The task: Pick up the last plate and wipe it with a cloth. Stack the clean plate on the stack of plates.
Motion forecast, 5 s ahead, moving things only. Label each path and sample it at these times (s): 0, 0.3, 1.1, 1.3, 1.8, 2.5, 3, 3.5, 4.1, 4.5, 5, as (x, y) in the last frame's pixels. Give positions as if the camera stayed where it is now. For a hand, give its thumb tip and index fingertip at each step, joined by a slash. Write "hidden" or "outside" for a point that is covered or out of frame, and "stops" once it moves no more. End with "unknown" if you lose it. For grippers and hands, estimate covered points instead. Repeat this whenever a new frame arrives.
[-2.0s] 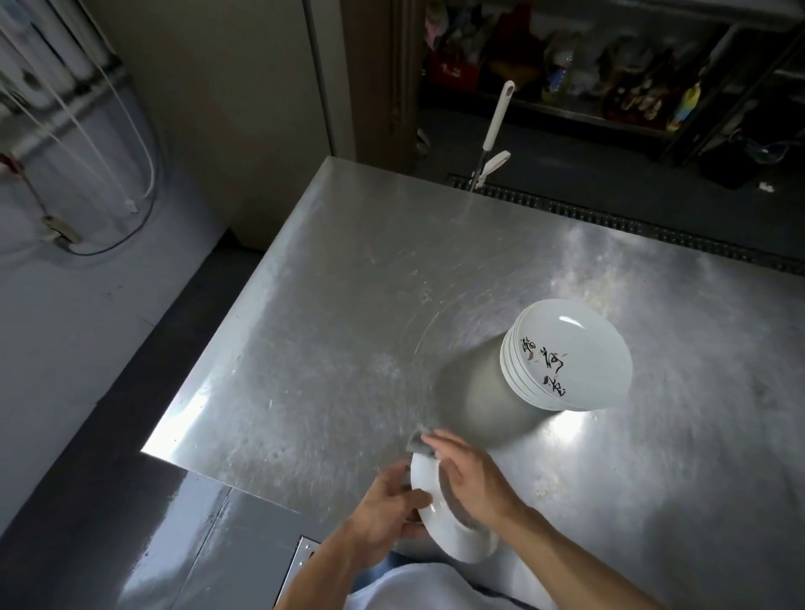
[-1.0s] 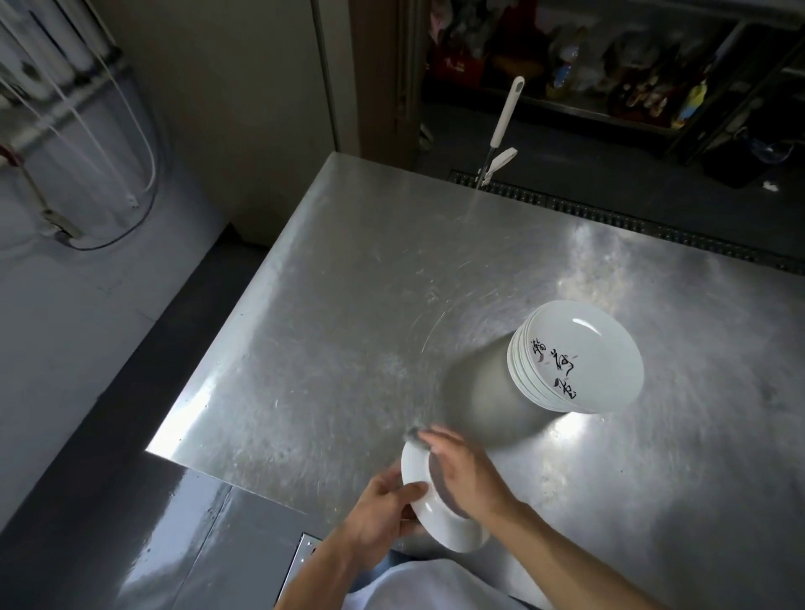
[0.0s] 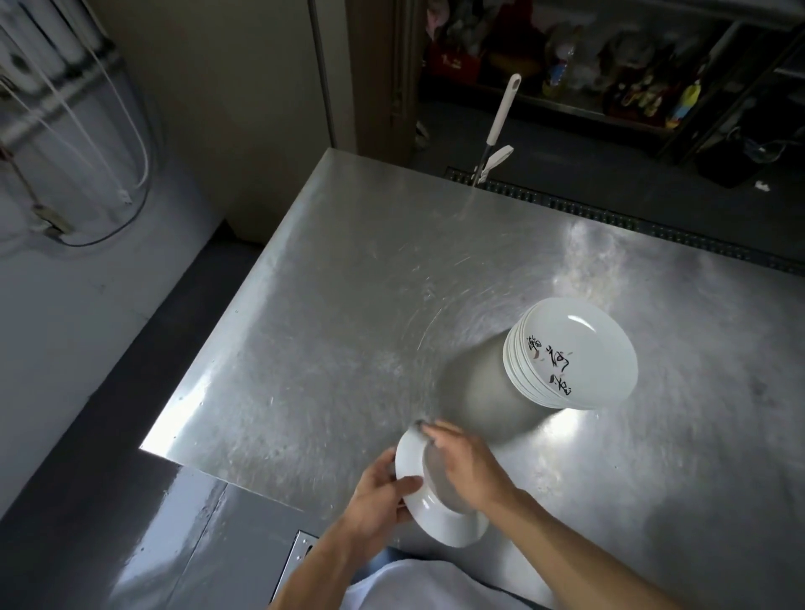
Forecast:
white plate with black calligraphy: (435, 491) (441, 491) (419, 456) (432, 439) (445, 436) (497, 399) (567, 353) (580, 346) stops
gray cloth: (423, 428) (431, 425) (440, 445) (408, 445) (447, 419) (565, 381) (633, 407) (628, 416) (499, 407) (370, 401) (346, 382)
left hand: (424, 484)/(421, 455) (428, 485)/(423, 459) (401, 456)/(406, 444) (410, 447)/(423, 438) (422, 416)/(437, 417) (435, 401)/(443, 372) (515, 368)/(533, 339) (533, 351)/(543, 323) (517, 404)/(514, 398) (367, 402)/(365, 394) (429, 369)/(426, 358)
right hand: (451, 448)/(418, 420) (461, 447)/(430, 418) (470, 463)/(448, 443) (444, 475)/(410, 440) (451, 480)/(454, 413) (541, 383)/(550, 380) (655, 393)/(659, 392) (672, 399)/(671, 395) (527, 385)/(525, 375) (437, 433)/(435, 426) (503, 401)/(498, 390)

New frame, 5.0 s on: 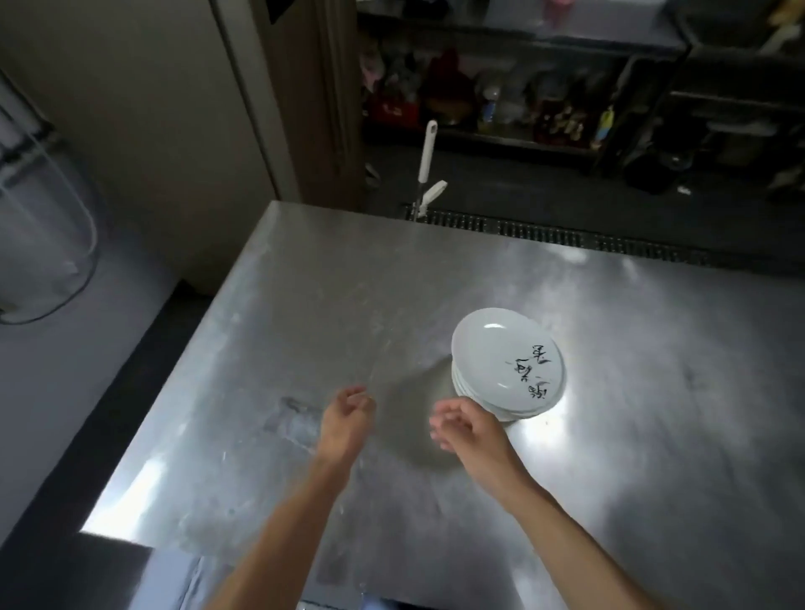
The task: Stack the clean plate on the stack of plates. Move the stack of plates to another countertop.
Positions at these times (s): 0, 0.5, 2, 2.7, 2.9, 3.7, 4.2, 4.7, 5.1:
white plate with black calligraphy: (507, 360) (507, 360) (514, 362) (523, 358) (526, 358) (534, 350) (524, 354) (519, 354) (533, 349)
stack of white calligraphy plates: (507, 366) (507, 366) (533, 352) (539, 349) (543, 349) (555, 340) (545, 342) (541, 344) (561, 339)
left hand: (370, 400)/(368, 390) (473, 330)/(451, 306) (490, 361)/(475, 329) (502, 351)/(494, 324) (501, 351)/(499, 324) (518, 343)/(505, 317) (510, 360)/(492, 325) (509, 376)/(494, 341) (519, 375)/(503, 338)
right hand: (439, 421)/(433, 411) (571, 383)/(584, 364) (548, 349)/(545, 338) (548, 353)/(550, 341) (551, 352)/(552, 339) (552, 344)/(555, 332) (544, 344)/(549, 330) (546, 344)/(552, 326) (576, 332)/(580, 300)

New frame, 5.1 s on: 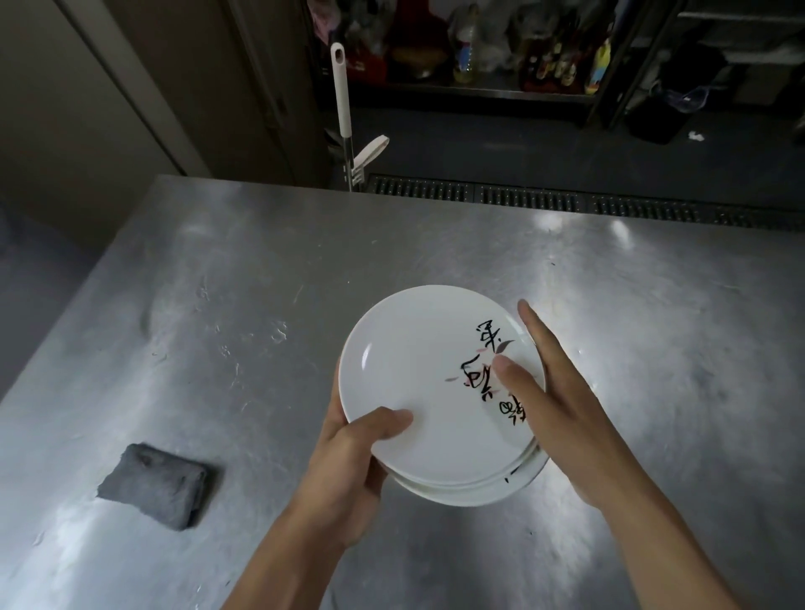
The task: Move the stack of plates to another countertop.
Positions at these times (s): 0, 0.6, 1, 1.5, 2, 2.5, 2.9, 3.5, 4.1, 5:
white plate with black calligraphy: (441, 384) (429, 470) (378, 582) outside outside outside outside outside outside (502, 564)
stack of white calligraphy plates: (444, 395) (431, 481) (378, 588) outside outside outside outside outside outside (501, 570)
left hand: (412, 433)/(401, 363) (384, 499)/(317, 387) (305, 589)/(258, 474) outside outside outside outside outside outside/(478, 575) (485, 554)/(474, 524)
right hand: (502, 359)/(520, 298) (502, 462)/(514, 372) (464, 560)/(476, 440) outside outside outside outside outside outside/(547, 589) (522, 567)/(529, 536)

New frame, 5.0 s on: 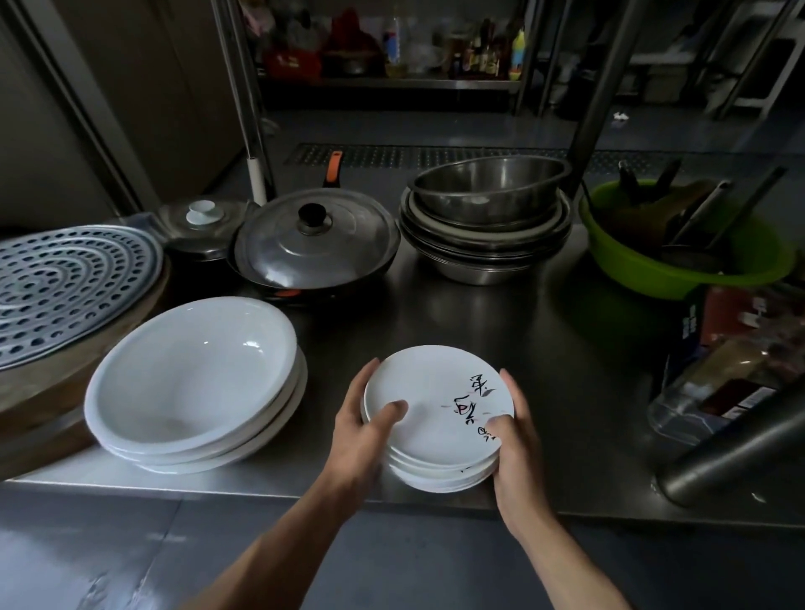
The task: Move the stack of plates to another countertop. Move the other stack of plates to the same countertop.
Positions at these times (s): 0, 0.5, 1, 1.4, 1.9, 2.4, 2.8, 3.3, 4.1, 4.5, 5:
white plate with black calligraphy: (439, 406) (433, 390) (435, 373) (419, 352) stops
stack of white calligraphy plates: (439, 419) (432, 397) (434, 382) (414, 356) stops
left hand: (406, 407)/(385, 360) (408, 394)/(383, 351) (408, 371)/(382, 338) (395, 366)/(376, 331) outside unknown
right hand: (487, 425)/(494, 372) (481, 412)/(488, 363) (481, 388)/(491, 347) (482, 387)/(500, 350) unknown

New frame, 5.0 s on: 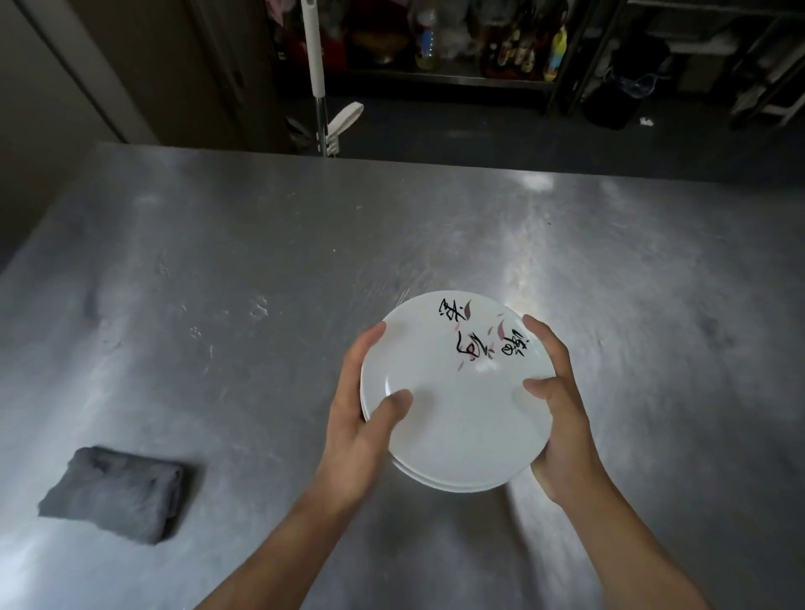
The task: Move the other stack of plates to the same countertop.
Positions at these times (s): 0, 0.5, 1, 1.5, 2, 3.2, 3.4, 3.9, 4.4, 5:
stack of white calligraphy plates: (457, 391) (575, 608) outside outside outside (509, 512) (508, 507) (502, 497) stops
left hand: (407, 395)/(383, 330) outside unknown
right hand: (525, 388)/(521, 324) outside/(723, 563) outside outside outside (544, 530)/(539, 498) (541, 520)/(538, 494) (536, 513)/(534, 487) (541, 512)/(540, 491) (546, 508)/(521, 496)

